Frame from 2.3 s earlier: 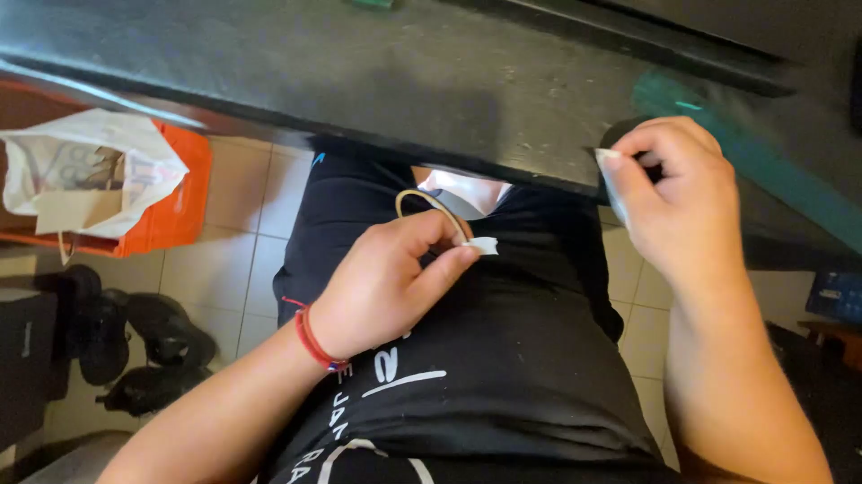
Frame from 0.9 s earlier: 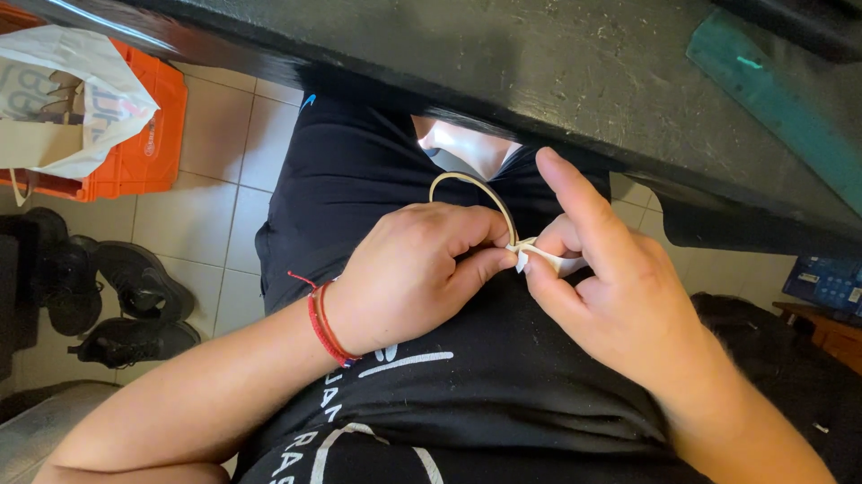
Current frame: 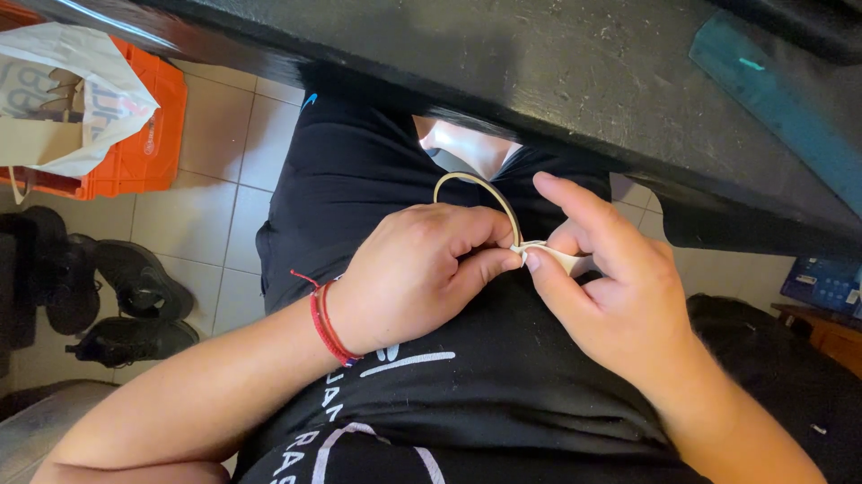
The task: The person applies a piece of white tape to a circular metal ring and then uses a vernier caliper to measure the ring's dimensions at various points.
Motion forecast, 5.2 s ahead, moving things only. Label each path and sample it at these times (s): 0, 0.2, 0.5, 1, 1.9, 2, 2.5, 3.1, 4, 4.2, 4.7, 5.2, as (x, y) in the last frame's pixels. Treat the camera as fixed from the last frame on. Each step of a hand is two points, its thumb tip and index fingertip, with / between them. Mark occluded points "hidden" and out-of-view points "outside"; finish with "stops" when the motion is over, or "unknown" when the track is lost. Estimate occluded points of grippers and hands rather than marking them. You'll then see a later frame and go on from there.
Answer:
thin brown ring: (477, 215) (478, 215) (480, 214) (472, 211) (499, 213) (505, 213) (528, 204) (529, 234) (498, 275) (502, 279) (521, 270) (538, 263)
strip of white tape: (555, 257) (555, 255) (556, 255) (552, 257) (562, 268) (566, 269) (580, 275) (607, 284) (562, 312) (558, 315) (557, 312) (559, 320)
left hand: (521, 262)/(500, 259) (522, 259)/(502, 261) (523, 263)/(494, 264) (511, 255)/(495, 261) (520, 271)/(504, 269) (536, 275)/(518, 267) (534, 276)/(528, 281) (540, 302)/(552, 298) (531, 307)/(548, 307) (540, 306)/(548, 311) (531, 308)/(543, 313) (539, 309)/(555, 297)
right hand: (538, 254)/(546, 181) (535, 250)/(545, 183) (537, 250)/(540, 191) (529, 254)/(525, 228) (530, 267)/(546, 280) (529, 269)/(548, 280) (577, 270)/(576, 254) (623, 279)/(589, 235) (552, 300)/(543, 290) (545, 297)/(540, 295) (538, 295)/(536, 295) (536, 299)/(533, 293)

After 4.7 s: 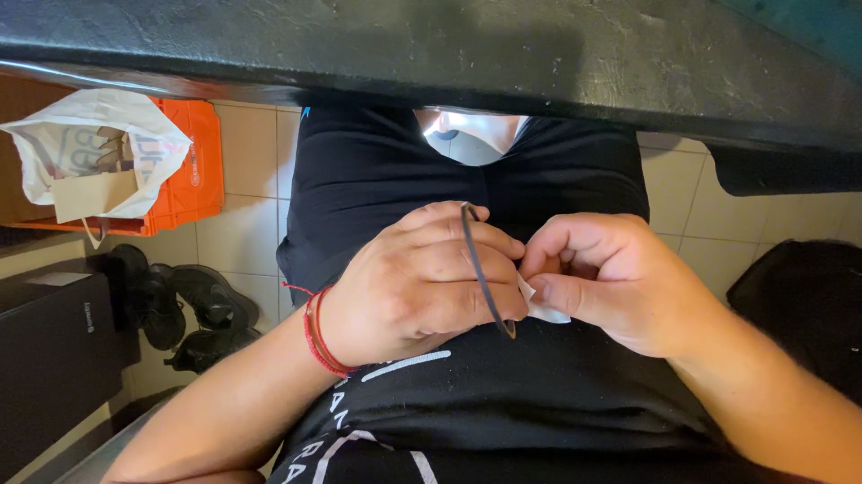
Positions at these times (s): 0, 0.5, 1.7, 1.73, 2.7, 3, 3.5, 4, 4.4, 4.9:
thin brown ring: (489, 270) (505, 260) (505, 263) (505, 264) (457, 263) (503, 272) (481, 221) (467, 217) (467, 213) (440, 244)
strip of white tape: (543, 307) (546, 315) (539, 315) (540, 315) (525, 335) (523, 354) (514, 339) (538, 353) (543, 358) (540, 360)
left hand: (500, 310)/(519, 312) (510, 310)/(527, 294) (486, 307)/(509, 310) (484, 309)/(507, 311) (477, 338)/(476, 328) (470, 331)/(484, 321) (486, 311)/(477, 286) (486, 301)/(474, 287) (489, 301)/(476, 286) (490, 312)/(481, 291)
right hand: (528, 288)/(529, 287) (529, 291)/(528, 285) (529, 302)/(510, 274) (528, 303)/(510, 278) (517, 294)/(490, 252) (505, 315)/(491, 303) (510, 296)/(509, 284) (624, 311)/(604, 296) (624, 307)/(611, 297) (603, 314)/(593, 305)

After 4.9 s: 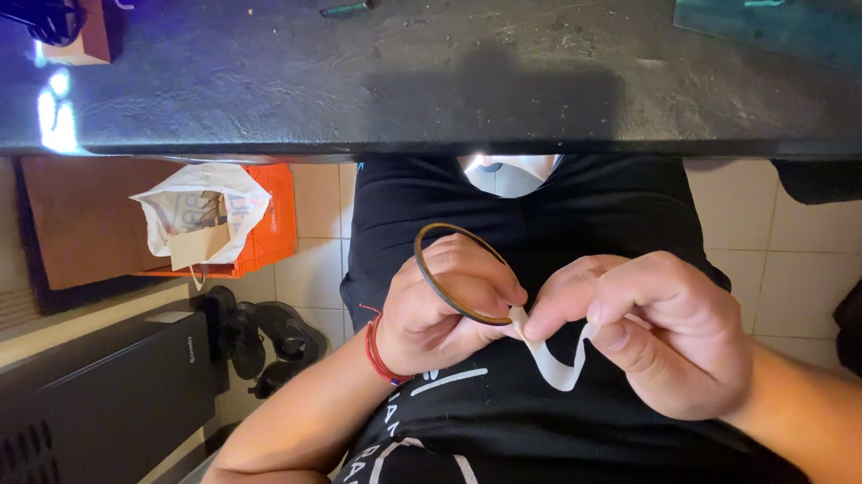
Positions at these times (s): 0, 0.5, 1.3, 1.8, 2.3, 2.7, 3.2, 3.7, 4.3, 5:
thin brown ring: (467, 274) (470, 287) (458, 299) (455, 297) (464, 314) (467, 322) (466, 324) (465, 331) (477, 331) (464, 257)
strip of white tape: (558, 371) (564, 362) (551, 346) (558, 356) (556, 358) (558, 361) (553, 361) (547, 366) (546, 370) (548, 305)
left hand: (513, 330)/(505, 313) (504, 327)/(526, 318) (503, 324)/(515, 321) (495, 334)/(521, 328) (520, 331)/(532, 339) (516, 342)/(531, 344) (513, 340)/(526, 343) (497, 354)/(515, 354) (492, 352)/(506, 348) (518, 314)/(500, 298)
right hand: (608, 328)/(600, 321) (594, 313)/(588, 306) (547, 316)/(547, 313) (588, 306)/(590, 304) (555, 328)/(552, 325) (545, 336)/(548, 331) (538, 337)/(543, 335) (535, 347)/(537, 338) (533, 359)/(521, 290) (599, 336)/(541, 278)

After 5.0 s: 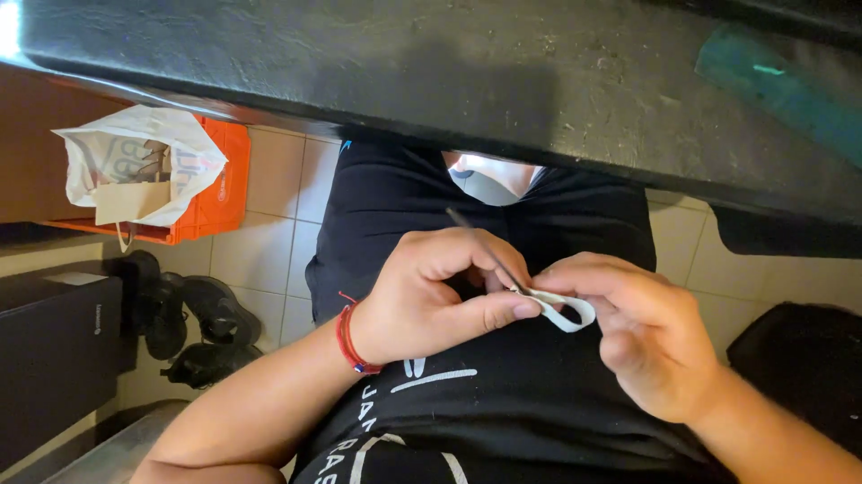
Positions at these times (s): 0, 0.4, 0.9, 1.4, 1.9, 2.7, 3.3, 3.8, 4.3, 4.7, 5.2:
thin brown ring: (485, 250) (504, 242) (505, 253) (546, 257) (558, 256) (550, 257) (555, 265) (615, 284) (550, 254) (534, 269) (510, 274)
strip of white tape: (562, 309) (555, 298) (560, 310) (566, 313) (568, 313) (566, 319) (578, 339) (576, 336) stops
left hand: (534, 314)/(516, 296) (527, 300)/(519, 286) (536, 312)/(516, 301) (538, 311)/(537, 293) (541, 311)/(541, 297) (543, 314)/(538, 298) (550, 334)/(546, 292) (555, 313)/(555, 303) (548, 306)/(555, 296) (548, 327)/(549, 319) (551, 329)/(533, 315)
right hand: (618, 344)/(547, 282) (564, 355)/(567, 279) (549, 313)/(558, 290) (564, 319)/(578, 297) (563, 310)/(567, 292) (555, 320)/(559, 297) (547, 342)/(567, 320) (549, 333)/(568, 319) (558, 339)/(583, 314) (559, 343)/(580, 323) (578, 362)/(596, 307)

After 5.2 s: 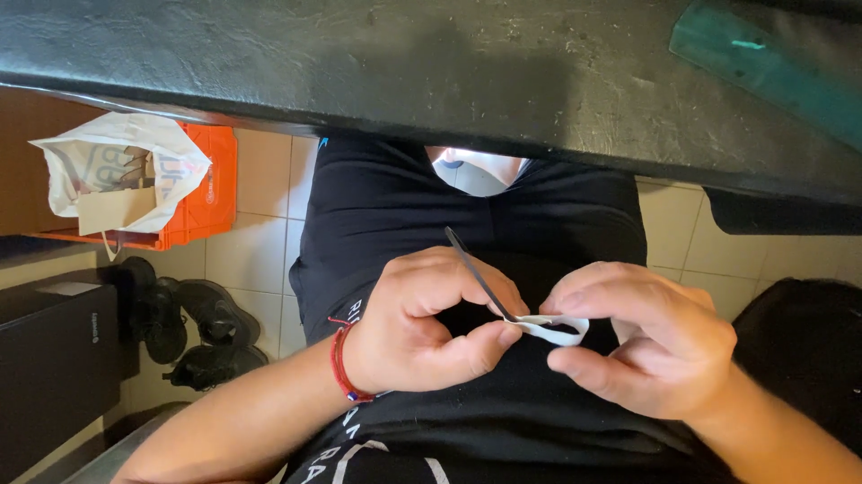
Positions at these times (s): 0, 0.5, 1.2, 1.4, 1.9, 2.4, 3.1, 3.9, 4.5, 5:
thin brown ring: (480, 274) (472, 263) (488, 233) (486, 234) (489, 239) (497, 250) (460, 301) (518, 257) (519, 296) (560, 271)
strip of white tape: (554, 329) (534, 309) (534, 287) (536, 289) (523, 294) (530, 303) (567, 367) (577, 252) (545, 224) (523, 236)
left hand: (522, 330)/(505, 317) (516, 311)/(492, 309) (525, 292)/(495, 295) (522, 295)/(505, 295) (519, 306)/(507, 302) (529, 312)/(519, 318) (540, 372)/(544, 345) (564, 333)/(557, 245) (535, 246)/(519, 272) (524, 241)/(541, 224)
right hand: (555, 361)/(572, 304) (544, 310)/(560, 298) (561, 292)/(569, 278) (565, 294)/(584, 276) (537, 303)/(532, 299) (547, 307)/(560, 325) (541, 393)/(582, 358) (576, 252)/(592, 256) (557, 219)/(557, 238) (535, 258)/(543, 279)

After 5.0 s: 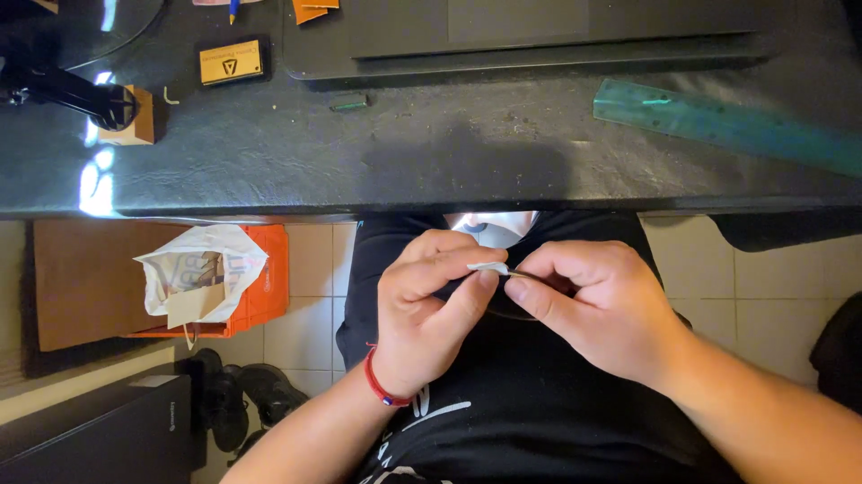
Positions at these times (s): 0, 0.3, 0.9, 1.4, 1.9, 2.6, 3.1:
thin brown ring: (528, 292) (522, 312) (526, 316) (529, 322) hidden hidden (518, 184)
strip of white tape: (489, 268) (482, 281) (485, 275) (505, 280) (511, 274) (528, 176) (537, 121)
left hand: (491, 271)/(500, 257) (505, 284)/(505, 287) (493, 277)/(493, 274) (492, 274)/(511, 257) (501, 293)/(492, 299) (502, 285)/(496, 283) (487, 172)/(484, 112)
right hand: (511, 286)/(523, 303) (515, 296)/(513, 306) (520, 307)/(529, 317) (513, 295)/(532, 316) (518, 288)/(520, 293) (496, 298)/(496, 307) (541, 137)/(553, 166)

